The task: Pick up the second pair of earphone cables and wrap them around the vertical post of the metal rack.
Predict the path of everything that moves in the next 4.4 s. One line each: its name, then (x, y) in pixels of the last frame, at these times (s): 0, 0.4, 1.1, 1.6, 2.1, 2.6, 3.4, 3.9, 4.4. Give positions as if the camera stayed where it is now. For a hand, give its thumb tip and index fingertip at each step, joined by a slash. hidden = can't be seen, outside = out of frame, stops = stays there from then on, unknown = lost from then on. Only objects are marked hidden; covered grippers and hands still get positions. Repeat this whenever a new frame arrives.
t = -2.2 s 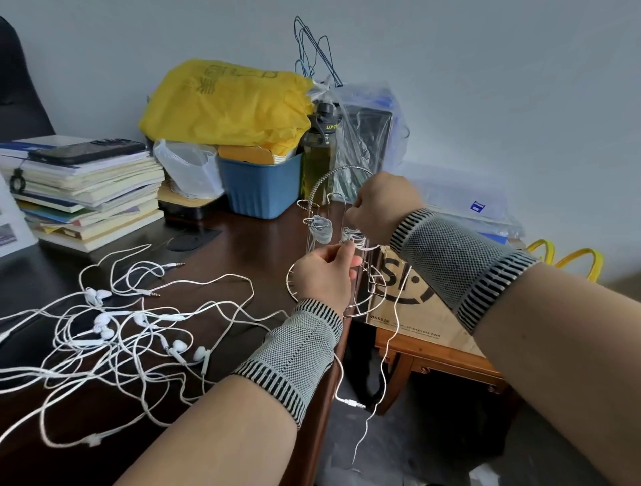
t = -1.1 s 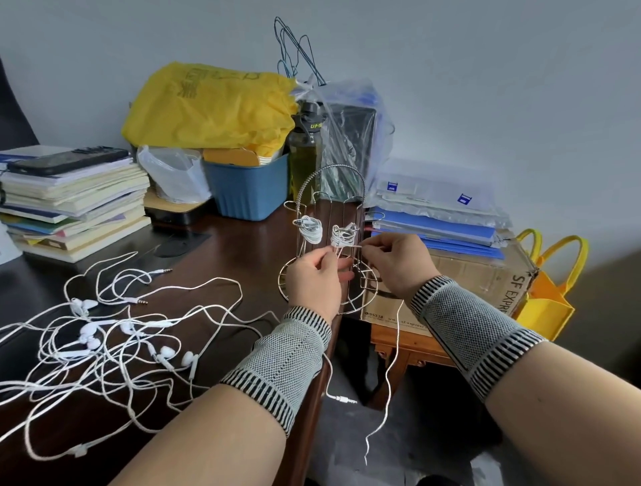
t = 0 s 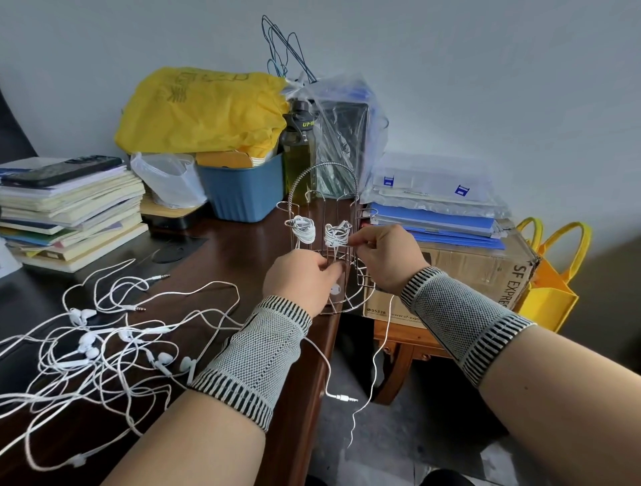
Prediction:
white wired earphones: (338, 236) (339, 234) (338, 236) (339, 257) (315, 238) (315, 239) (318, 239) (318, 242) (320, 236)
left hand: (336, 256)/(329, 283) (335, 242)/(345, 257) (336, 240)/(344, 257) (330, 248)/(341, 264) (319, 250)/(328, 259) (348, 266)/(351, 276) (298, 205)/(282, 230) (297, 245)/(285, 271) (317, 269)/(318, 270)
right hand: (358, 241)/(345, 242) (360, 241)/(345, 242) (371, 209)/(380, 221) (318, 217)/(317, 228) (353, 257)/(340, 261) (339, 262)/(338, 260) (330, 227)/(334, 244) (326, 231)/(334, 241) (315, 270)/(306, 253)

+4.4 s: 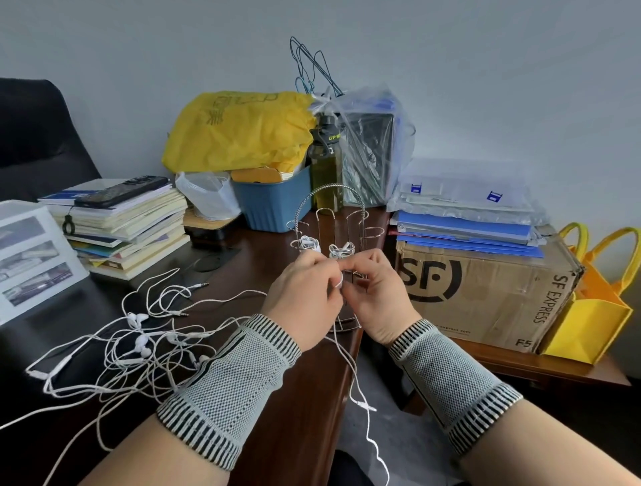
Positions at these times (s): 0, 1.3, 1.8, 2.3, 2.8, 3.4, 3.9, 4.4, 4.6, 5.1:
left hand: (339, 283)/(340, 284) (322, 263)/(341, 286) (340, 278)/(333, 305) (330, 306)/(329, 314) (329, 236)/(340, 265) (326, 261)/(324, 293) (336, 261)/(340, 294) (347, 266)/(350, 289) (351, 283)/(346, 296) (318, 275)/(319, 276)
right hand: (338, 283)/(329, 268) (358, 247)/(358, 261) (352, 279)/(341, 266) (348, 272)/(347, 271) (362, 247)/(359, 261) (357, 246)/(358, 261) (345, 260)/(349, 261) (334, 276)/(327, 265) (327, 281)/(324, 269) (344, 261)/(344, 262)

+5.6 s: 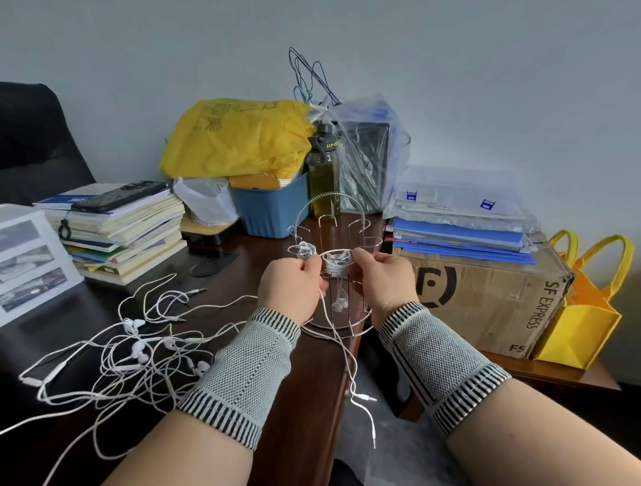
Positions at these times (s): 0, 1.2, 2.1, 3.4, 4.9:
left hand: (310, 253)/(327, 286) (319, 265)/(327, 302) (322, 285)/(325, 302) (316, 278)/(336, 296) (318, 244)/(335, 271)
right hand: (351, 248)/(348, 270) (346, 252)/(349, 271) (326, 286)/(329, 278) (346, 255)/(353, 269) (356, 253)/(351, 263)

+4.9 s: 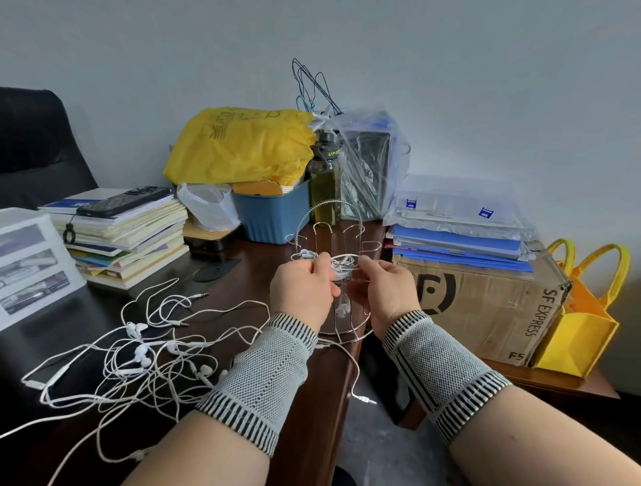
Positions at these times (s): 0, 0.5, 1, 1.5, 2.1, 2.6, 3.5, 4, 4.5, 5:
left hand: (320, 250)/(337, 277) (319, 274)/(336, 298) (335, 290)/(333, 309) (313, 273)/(320, 292) (327, 252)/(346, 287) (314, 262)/(331, 297) (336, 300)/(343, 302) (336, 285)/(335, 302) (338, 272)/(348, 275) (339, 271)/(341, 273)
right hand: (358, 259)/(353, 269) (354, 261)/(359, 268) (337, 290)/(325, 279) (345, 274)/(348, 283) (366, 253)/(363, 270) (350, 255)/(351, 277) (345, 278)/(341, 278) (347, 281)/(340, 277) (358, 276)/(355, 276) (382, 274)/(386, 275)

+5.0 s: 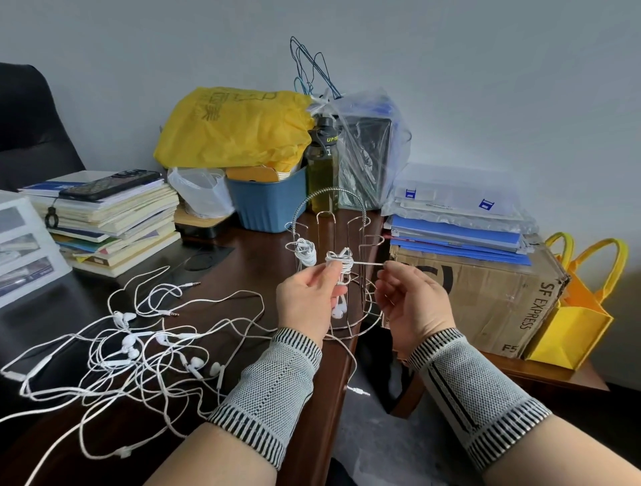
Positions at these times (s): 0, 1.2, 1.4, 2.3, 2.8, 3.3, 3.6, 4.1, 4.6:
white wired earphones: (340, 263) (336, 265) (337, 265) (335, 288) (336, 301) (332, 261) (342, 261) stops
left hand: (337, 261)/(339, 264) (330, 263)/(331, 265) (332, 263)/(334, 266) (337, 271)/(339, 273) (326, 286)/(337, 275) (312, 272)/(332, 274) (334, 258)/(342, 275) (335, 264)/(339, 275) (329, 261)/(339, 274)
right hand: (382, 265)/(386, 267) (362, 223)/(366, 230) (346, 224)/(348, 231) (307, 257)/(320, 255) (325, 271)/(326, 265) (330, 271)/(334, 271) (338, 280)/(336, 277) (330, 289)/(331, 281) (332, 279)/(330, 283)

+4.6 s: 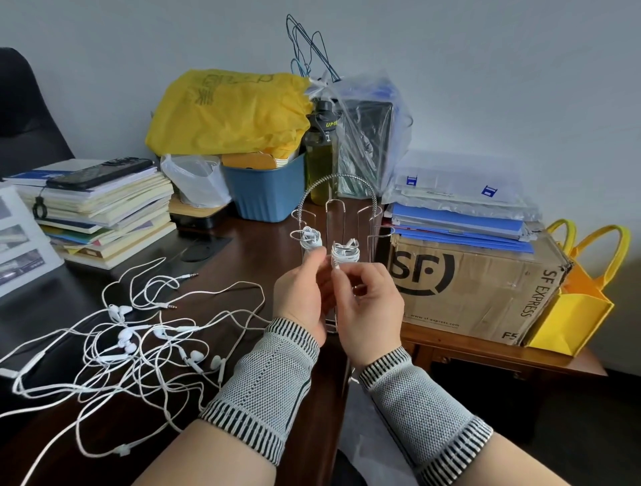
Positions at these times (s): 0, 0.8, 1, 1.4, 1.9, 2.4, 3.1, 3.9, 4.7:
left hand: (332, 249)/(343, 263) (345, 250)/(347, 260) (342, 248)/(347, 265) (341, 248)/(351, 271) (340, 248)/(346, 261) (341, 249)/(346, 260) (342, 250)/(347, 259) (342, 252)/(347, 260) (355, 232)/(353, 263)
right hand: (335, 268)/(334, 272) (354, 256)/(356, 260) (344, 265)/(346, 262) (337, 270)/(339, 270) (347, 261)/(351, 265) (351, 261)/(354, 264) (353, 259)/(361, 259) (354, 258)/(346, 253) (370, 229)/(360, 269)

